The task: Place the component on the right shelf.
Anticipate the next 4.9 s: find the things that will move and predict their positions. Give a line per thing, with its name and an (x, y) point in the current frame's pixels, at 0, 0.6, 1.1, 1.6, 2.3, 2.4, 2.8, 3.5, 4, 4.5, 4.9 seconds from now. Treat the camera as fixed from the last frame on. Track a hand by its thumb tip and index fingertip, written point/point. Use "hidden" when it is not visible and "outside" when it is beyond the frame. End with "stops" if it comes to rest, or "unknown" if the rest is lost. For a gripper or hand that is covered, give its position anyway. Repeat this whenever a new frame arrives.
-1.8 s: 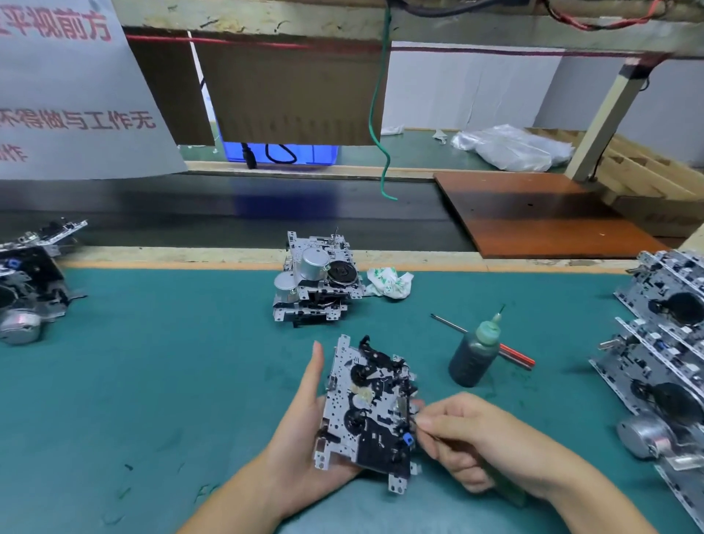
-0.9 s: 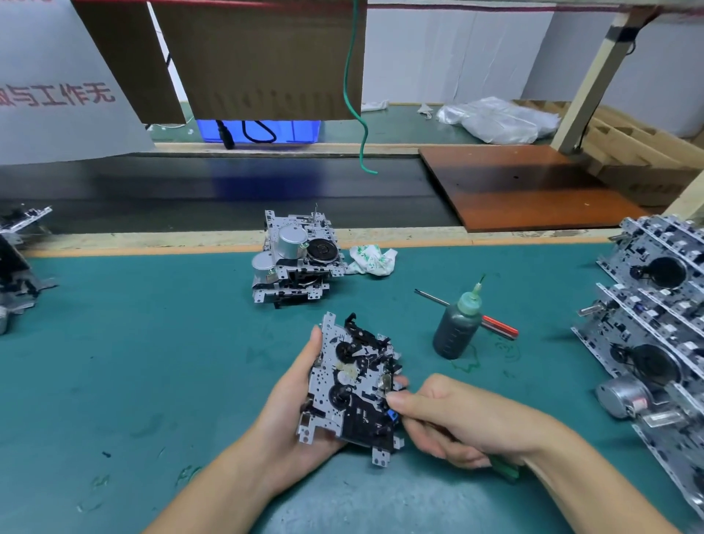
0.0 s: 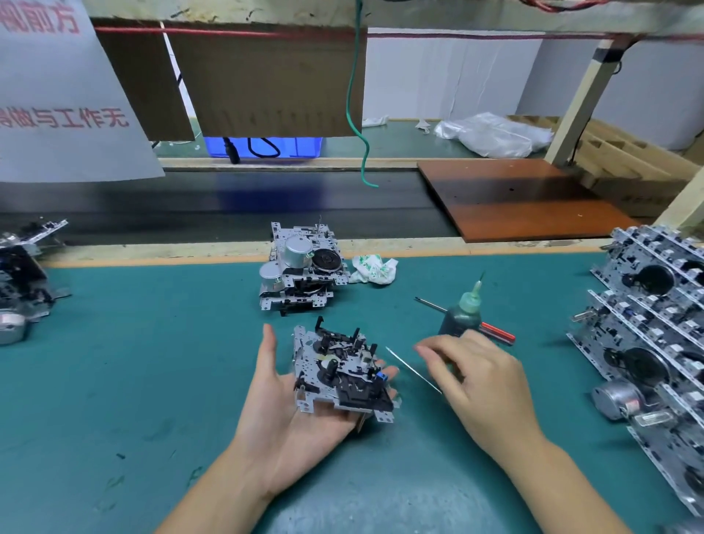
metal cassette mechanism: (341, 374) (347, 385) (346, 385) (347, 385) (348, 385) (348, 385) (350, 389) (366, 437) (383, 417) (381, 413) (386, 418)
green-handled screwdriver: (431, 385) (452, 408) stops
lubricant bottle with green nozzle: (462, 317) (457, 319) (481, 334) (468, 336) (470, 334) (474, 330) (458, 328) (445, 323) stops
left hand: (274, 319)/(367, 347) (319, 339)/(381, 357) (318, 339)/(379, 355) (319, 338)/(379, 356) (320, 338)/(382, 357) (320, 337)/(382, 358) (322, 338)/(384, 361) (319, 321)/(342, 417) (391, 505)/(312, 485) (377, 479)/(301, 476) (372, 518)/(302, 481)
right hand: (425, 343)/(422, 352) (449, 320)/(445, 306) (477, 312)/(465, 330) (459, 315)/(451, 337) (457, 310)/(454, 334) (456, 304)/(455, 327) (438, 336)/(470, 311) (407, 472)/(434, 425) (414, 455)/(459, 443) (406, 460)/(453, 449) (405, 466)/(460, 448)

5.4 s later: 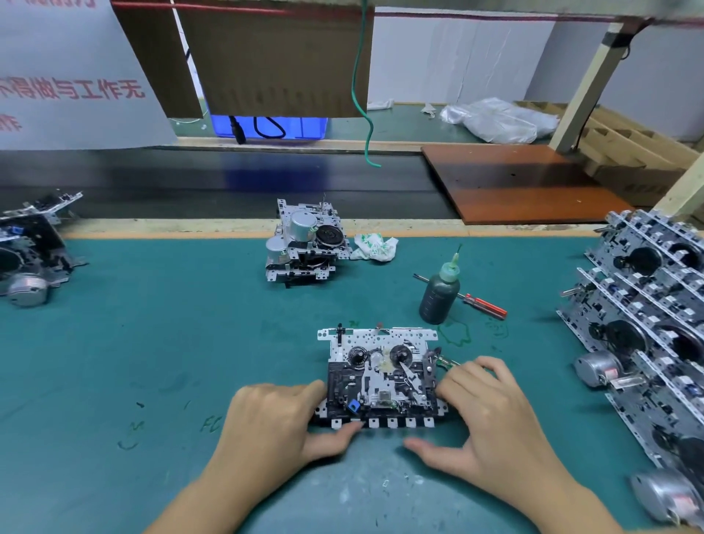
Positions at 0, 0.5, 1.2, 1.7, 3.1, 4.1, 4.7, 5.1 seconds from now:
left hand: (355, 422)/(298, 424) (355, 418)/(296, 419) (380, 470)/(305, 436) (342, 373)/(304, 404) (371, 342)/(395, 323) (372, 345)/(400, 342) (386, 349)/(406, 335) (376, 349)/(369, 354)
right hand: (401, 426)/(446, 407) (400, 430)/(444, 412) (397, 423)/(448, 412) (418, 387)/(454, 406) (380, 384)/(385, 352) (381, 381)/(387, 346) (407, 373)/(438, 367) (372, 354)/(400, 336)

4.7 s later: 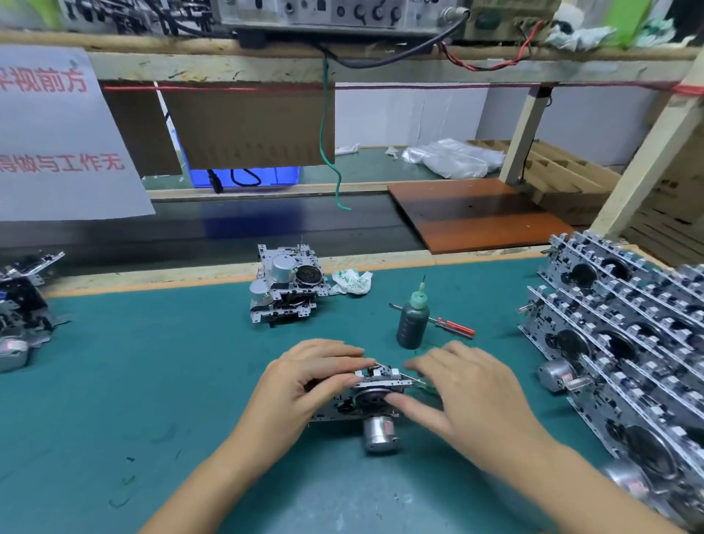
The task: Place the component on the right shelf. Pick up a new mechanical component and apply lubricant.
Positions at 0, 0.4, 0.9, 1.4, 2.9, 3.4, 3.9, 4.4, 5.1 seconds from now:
metal cassette mechanism: (363, 401) (359, 400) (556, 221) (565, 266) hidden hidden hidden (549, 279) (549, 279)
metal cassette mechanism: hidden hidden hidden hidden outside outside (121, 381) (347, 392) (354, 386)
left hand: (367, 376)/(383, 360) (357, 376)/(352, 382) (557, 180)/(554, 179) (555, 241)/(557, 234) outside outside (103, 426)/(104, 371) (361, 457)/(353, 366) (345, 438)/(332, 328)
right hand: (387, 396)/(416, 388) (354, 381)/(379, 363) (559, 184)/(608, 205) (556, 244)/(594, 256) outside outside (147, 365)/(126, 353) (383, 410)/(382, 401) (416, 364)/(410, 371)

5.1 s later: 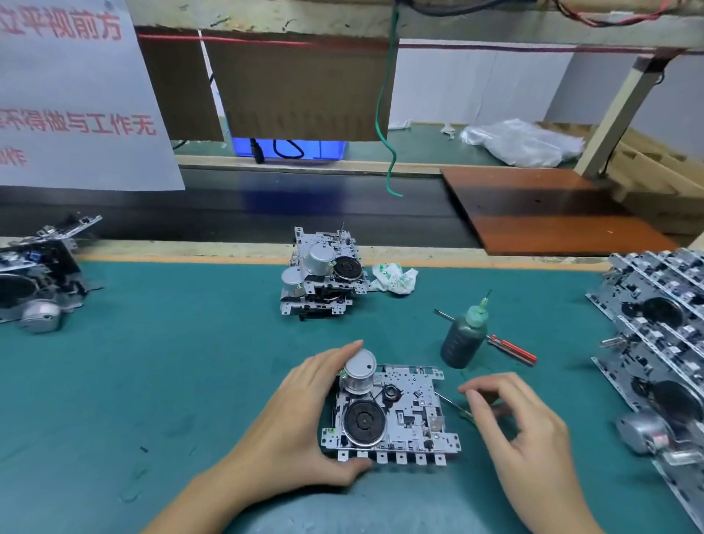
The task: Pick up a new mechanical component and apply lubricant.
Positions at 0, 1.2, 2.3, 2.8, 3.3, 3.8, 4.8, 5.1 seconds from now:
metal cassette mechanism: (391, 413) (376, 391) (360, 391) (361, 393) (365, 391) (364, 388) stops
green-handled screwdriver: (468, 414) hidden (478, 451) (478, 465) (488, 465) (478, 449) (458, 421) (458, 421)
left hand: (374, 470)/(372, 340) (325, 350)/(395, 360) (328, 326)/(394, 365) (330, 325)/(358, 356) (337, 330)/(392, 360) (331, 326)/(395, 358) (320, 330)/(382, 347) (330, 334)/(392, 353)
right hand: (468, 396)/(459, 403) (390, 479)/(350, 407) (395, 391)/(417, 443) (393, 392)/(420, 446) (391, 391)/(446, 448) (391, 387)/(437, 455) (449, 341)/(478, 326) (461, 322)/(469, 316)

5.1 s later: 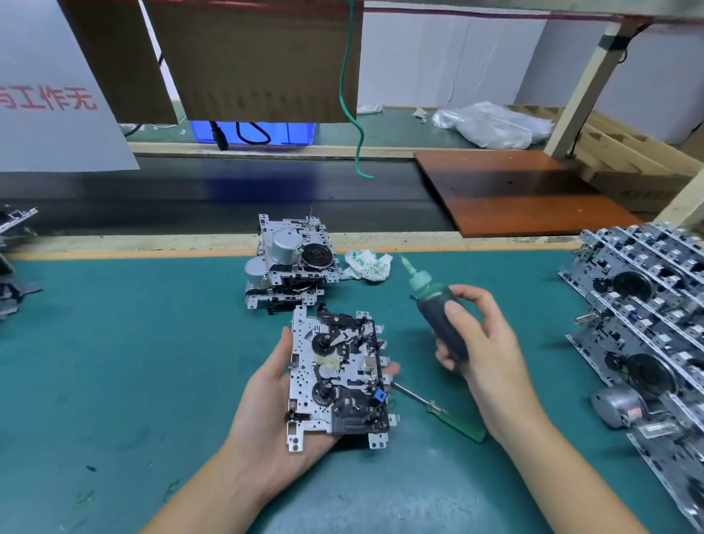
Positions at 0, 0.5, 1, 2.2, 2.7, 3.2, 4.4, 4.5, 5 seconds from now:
metal cassette mechanism: (339, 377) (347, 390) (346, 389) (344, 377) (334, 398) (362, 436) (377, 430) (373, 428) (372, 419)
lubricant bottle with green nozzle: (444, 317) (477, 322) (468, 326) (462, 300) (439, 328) stops
left hand: (298, 327)/(366, 343) (318, 338)/(385, 358) (314, 337)/(382, 358) (287, 323)/(376, 355) (301, 309)/(387, 365) (296, 327)/(349, 426) outside/(289, 506) (364, 530)/(297, 505) (339, 475)/(275, 479)
right hand: (436, 306)/(444, 299) (474, 292)/(472, 314) (463, 300)/(463, 327) (453, 299)/(475, 293) (465, 319)/(471, 301) (403, 477)/(435, 437) (396, 475)/(453, 455) (402, 472)/(450, 450) (398, 492)/(448, 458)

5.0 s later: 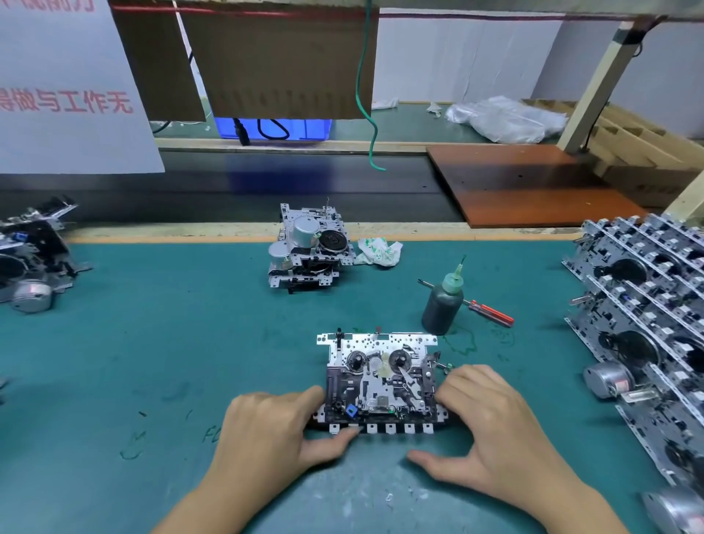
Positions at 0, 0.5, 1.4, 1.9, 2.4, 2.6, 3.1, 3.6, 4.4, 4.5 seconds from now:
metal cassette mechanism: (381, 382) (377, 386) (381, 385) (379, 385) (384, 394) (379, 391) (358, 417) (369, 415) (374, 412) (375, 412)
left hand: (351, 426)/(296, 429) (372, 439)/(298, 439) (356, 436)/(301, 439) (376, 443)/(311, 435) (388, 467)/(313, 450) (379, 449)/(323, 442) (285, 383)/(290, 444) (364, 389)/(382, 349) (371, 380)/(395, 364) (372, 380)/(397, 363)
right hand: (402, 443)/(448, 418) (404, 434)/(451, 421) (403, 441)/(448, 418) (402, 426)/(448, 420) (402, 431)/(452, 422) (408, 421)/(455, 421) (409, 384)/(450, 426) (375, 425)/(376, 386) (410, 425)/(418, 409) (409, 431)/(418, 412)

